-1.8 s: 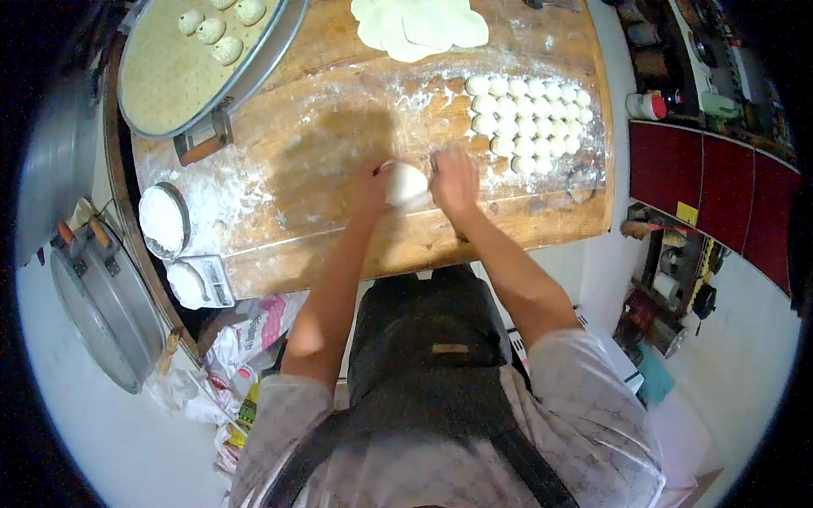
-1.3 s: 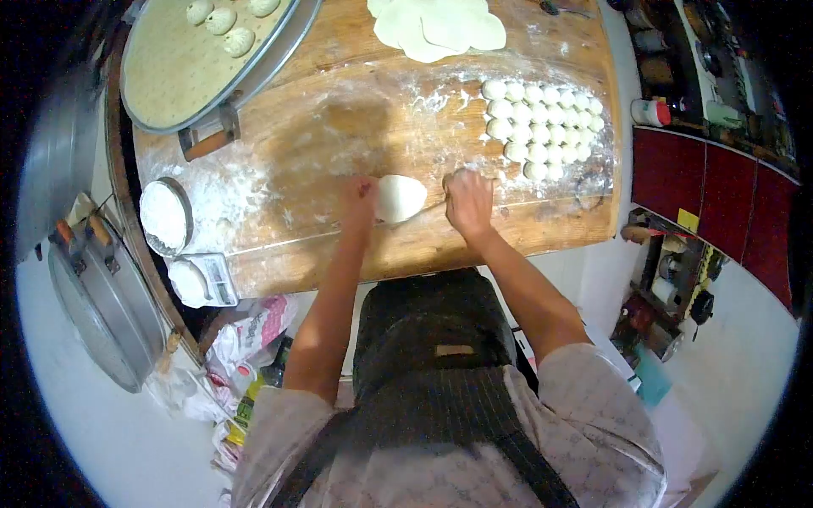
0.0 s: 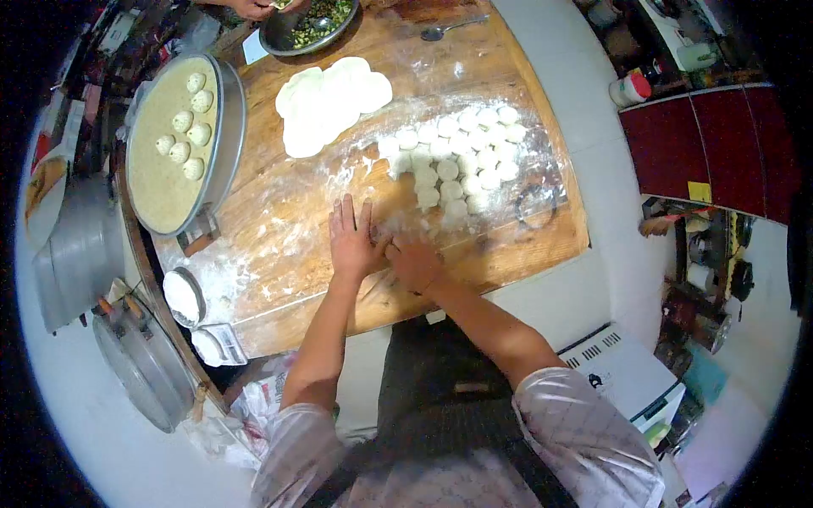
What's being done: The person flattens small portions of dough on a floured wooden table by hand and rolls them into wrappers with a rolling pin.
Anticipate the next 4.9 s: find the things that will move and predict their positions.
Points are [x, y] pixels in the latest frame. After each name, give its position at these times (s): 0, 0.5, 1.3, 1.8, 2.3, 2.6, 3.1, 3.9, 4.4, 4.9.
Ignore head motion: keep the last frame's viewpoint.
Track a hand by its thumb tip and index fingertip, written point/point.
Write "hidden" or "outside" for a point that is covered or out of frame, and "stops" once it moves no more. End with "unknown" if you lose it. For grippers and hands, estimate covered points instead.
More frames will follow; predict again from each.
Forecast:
wooden rolling pin: [385, 263] [393, 261] [379, 268] [357, 254] [356, 245] [351, 260] [347, 257] [381, 287] [388, 283] [380, 253]
small dough portion: hidden [383, 250] [367, 259] [359, 255] [356, 254] [340, 260] [332, 252] hidden hidden hidden
small dough portion: [399, 163] [399, 163] [399, 163] [399, 163] [399, 163] [399, 163] [399, 163] [378, 194] [379, 222] [379, 245]
left hand: [381, 236]/[365, 205] [363, 243]/[360, 233] [358, 256]/[356, 248] [348, 259]/[351, 256] [341, 247]/[337, 239] [323, 268]/[326, 260] [320, 262]/[315, 251] [387, 202]/[376, 184] [382, 211]/[367, 180] [381, 242]/[380, 230]
right hand: [396, 258]/[395, 251] [396, 250]/[389, 235] [389, 247]/[384, 240] [364, 223]/[361, 221] [343, 210]/[344, 208] [357, 229]/[355, 229] [345, 228]/[344, 217] [392, 269]/[391, 261] [397, 265]/[392, 253] [374, 215]/[373, 207]

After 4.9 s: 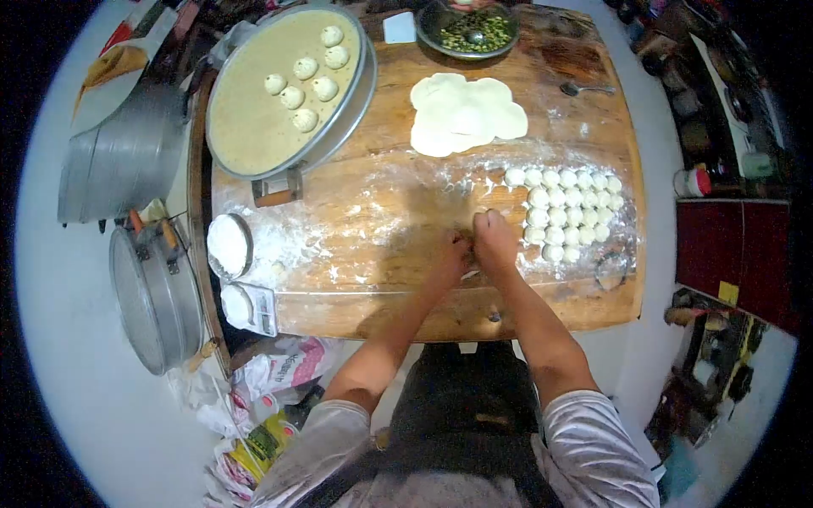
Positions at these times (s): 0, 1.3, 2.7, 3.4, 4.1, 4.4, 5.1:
wooden rolling pin: [473, 271] [450, 268] [459, 296] [462, 302] [475, 277] [469, 290] [459, 263]
small dough portion: [467, 263] [443, 269] hidden hidden hidden hidden hidden
small dough portion: [514, 178] [514, 178] [518, 177] [492, 225] [466, 269] [457, 274] [453, 266]
left hand: [471, 261]/[473, 249] [437, 257]/[438, 246] [518, 190]/[528, 165] [481, 250]/[480, 229] [468, 268]/[470, 252] [451, 264]/[454, 253] [447, 252]/[447, 243]
right hand: [479, 233]/[479, 226] [462, 234]/[458, 229] [471, 278]/[472, 270] [475, 285]/[476, 280] [481, 250]/[485, 235] [483, 262]/[482, 254] [462, 229]/[462, 229]

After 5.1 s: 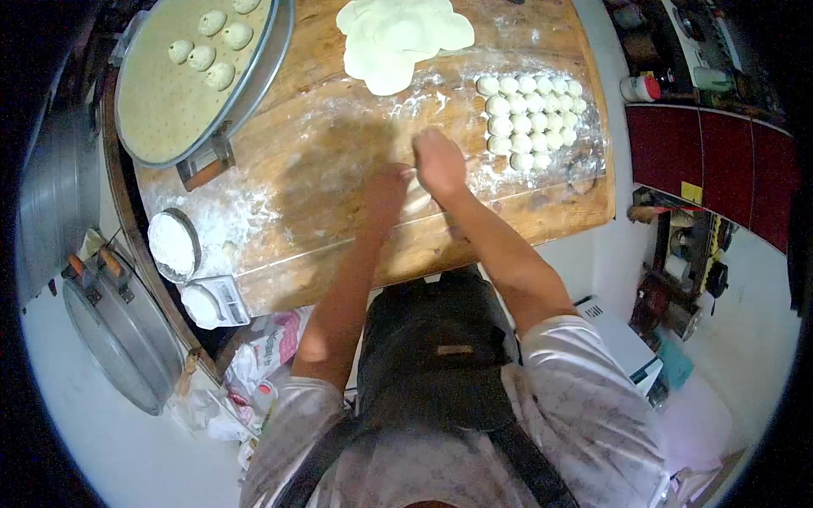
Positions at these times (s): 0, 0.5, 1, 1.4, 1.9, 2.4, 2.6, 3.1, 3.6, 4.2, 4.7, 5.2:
wooden rolling pin: [424, 189] [422, 214] [415, 211] [420, 223] [421, 233] [420, 232] [425, 231] [430, 224] [429, 193] [429, 216] [415, 215] [398, 193]
small dough portion: [415, 193] [391, 200] [382, 207] [393, 182] hidden hidden hidden hidden hidden hidden hidden hidden
small dough portion: [522, 161] [522, 161] [522, 161] [522, 161] [420, 151] [306, 151] [377, 199] [401, 198] [421, 197] [399, 203] [389, 209] [386, 203]
left hand: [407, 180]/[404, 170] [378, 188]/[376, 179] [366, 204]/[362, 195] [383, 170]/[381, 161] [519, 170]/[524, 146] [321, 153]/[306, 147] [386, 198]/[374, 187] [382, 162]/[362, 137] [418, 184]/[410, 170] [393, 195]/[387, 188] [377, 200]/[375, 195] [376, 197]/[375, 191]
right hand: [420, 151]/[420, 151] [439, 197]/[435, 191] [429, 183]/[424, 172] [433, 205]/[431, 194] [430, 209]/[425, 196] [434, 213]/[429, 204] [437, 212]/[433, 205] [439, 205]/[437, 196] [420, 149]/[417, 145] [432, 192]/[428, 186] [420, 187]/[418, 182] [395, 156]/[393, 154]

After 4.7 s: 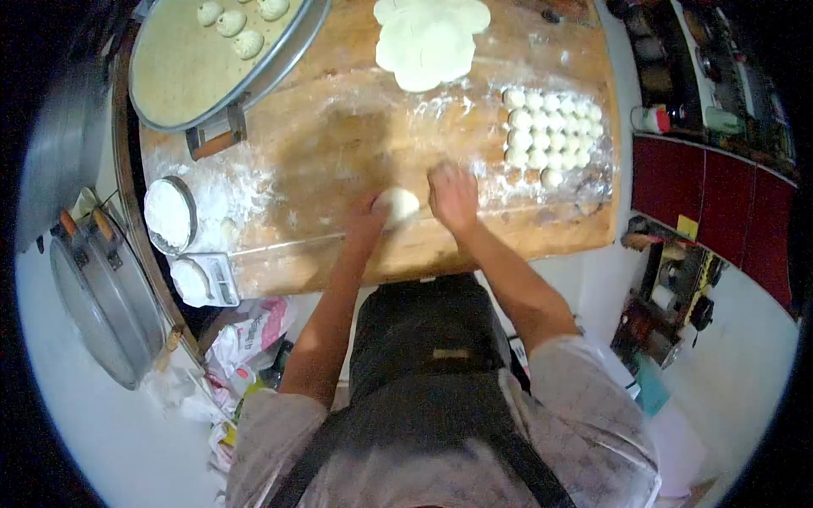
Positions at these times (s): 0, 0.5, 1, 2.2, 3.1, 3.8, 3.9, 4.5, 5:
wooden rolling pin: [426, 215] [412, 191] [403, 185] [423, 234] [432, 231] [437, 223] [427, 206] [424, 212] [427, 223]
small dough portion: [398, 206] [398, 199] [382, 196] hidden hidden hidden hidden hidden hidden
small dough portion: [551, 178] [551, 178] [551, 178] [350, 132] [367, 193] [418, 208] [412, 201] [405, 197] [385, 209]
left hand: [387, 195]/[385, 190] [389, 192]/[388, 186] [378, 197]/[374, 181] [371, 132]/[361, 126] [380, 168]/[361, 146] [407, 203]/[406, 195] [407, 200]/[407, 190] [396, 193]/[396, 185] [371, 192]/[370, 185]
right hand: [434, 188]/[432, 182] [413, 154]/[412, 152] [400, 146]/[397, 142] [432, 212]/[429, 199] [438, 203]/[438, 203] [447, 201]/[446, 195] [431, 166]/[433, 159] [435, 182]/[436, 177] [438, 190]/[437, 188]

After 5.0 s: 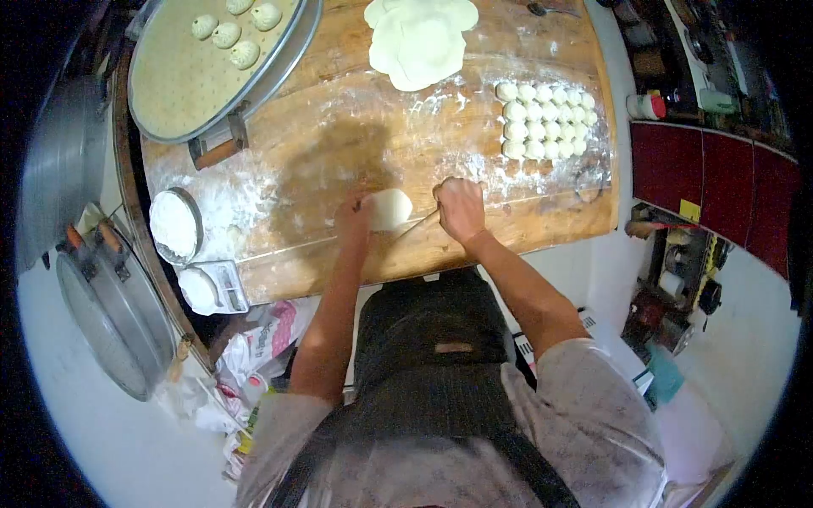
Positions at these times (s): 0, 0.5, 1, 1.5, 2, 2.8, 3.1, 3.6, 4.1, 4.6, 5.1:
wooden rolling pin: [429, 218] [416, 205] [408, 197] [428, 229] [442, 230] [466, 234] [447, 234] [446, 231] [449, 231] [464, 226] [462, 205]
small dough portion: [387, 208] [384, 205] [383, 192] [467, 65] stops
small dough portion: [588, 102] [588, 102] [588, 102] [588, 102] [525, 95] [382, 104] [344, 149] [366, 174] [382, 175] [398, 176] [416, 190]
small dough portion: [591, 118] [591, 118] [591, 118] [591, 118] hidden hidden [350, 136] [375, 160] [377, 121] stops
left hand: [373, 192]/[372, 185] [373, 207]/[373, 197] [373, 202]/[368, 190] [449, 117]/[445, 114] [596, 122]/[599, 110] [402, 107]/[378, 92] [359, 148]/[335, 137] [373, 174]/[358, 170] [412, 185]/[392, 154] [391, 168]/[383, 153] [448, 187]/[446, 174]
right hand: [439, 185]/[438, 184] [424, 178]/[421, 174] [414, 156]/[413, 152] [444, 198]/[442, 188] [481, 181]/[466, 169] [472, 207]/[471, 204] [464, 208]/[461, 196] [462, 209]/[461, 196] [465, 207]/[460, 197] [476, 209]/[475, 202] [469, 173]/[467, 166]

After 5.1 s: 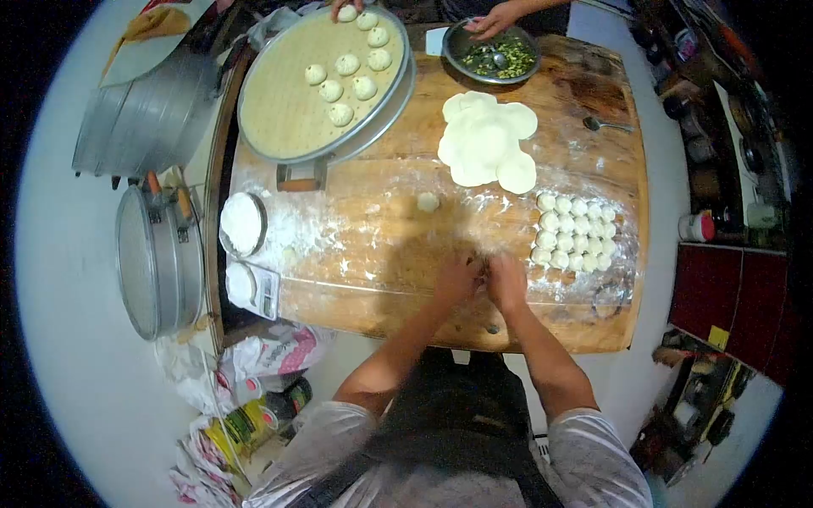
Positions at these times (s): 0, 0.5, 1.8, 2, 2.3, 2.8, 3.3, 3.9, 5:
wooden rolling pin: [483, 295] [477, 306] [473, 290] [470, 268] [472, 275] [477, 294] [475, 302] [474, 310] [469, 274]
small dough portion: [449, 272] [460, 287] [450, 279] [457, 267] [443, 267] hidden hidden hidden hidden
small dough portion: [428, 202] [428, 202] [428, 202] [428, 202] [428, 202] [432, 203] [420, 254] [427, 259] [457, 275]
left hand: [476, 277]/[477, 264] [457, 279]/[455, 268] [438, 264]/[438, 263] [453, 261]/[451, 253] [432, 266]/[432, 257] [438, 208]/[427, 191] [426, 261]/[422, 245] [423, 257]/[419, 245] [452, 275]/[453, 266]
right hand: [496, 268]/[496, 262] [496, 286]/[493, 283] [491, 275]/[491, 272] [485, 234]/[483, 230] [492, 248]/[492, 244] [492, 282]/[491, 280] [489, 285]/[489, 280] [496, 295]/[495, 290] [478, 241]/[476, 233]

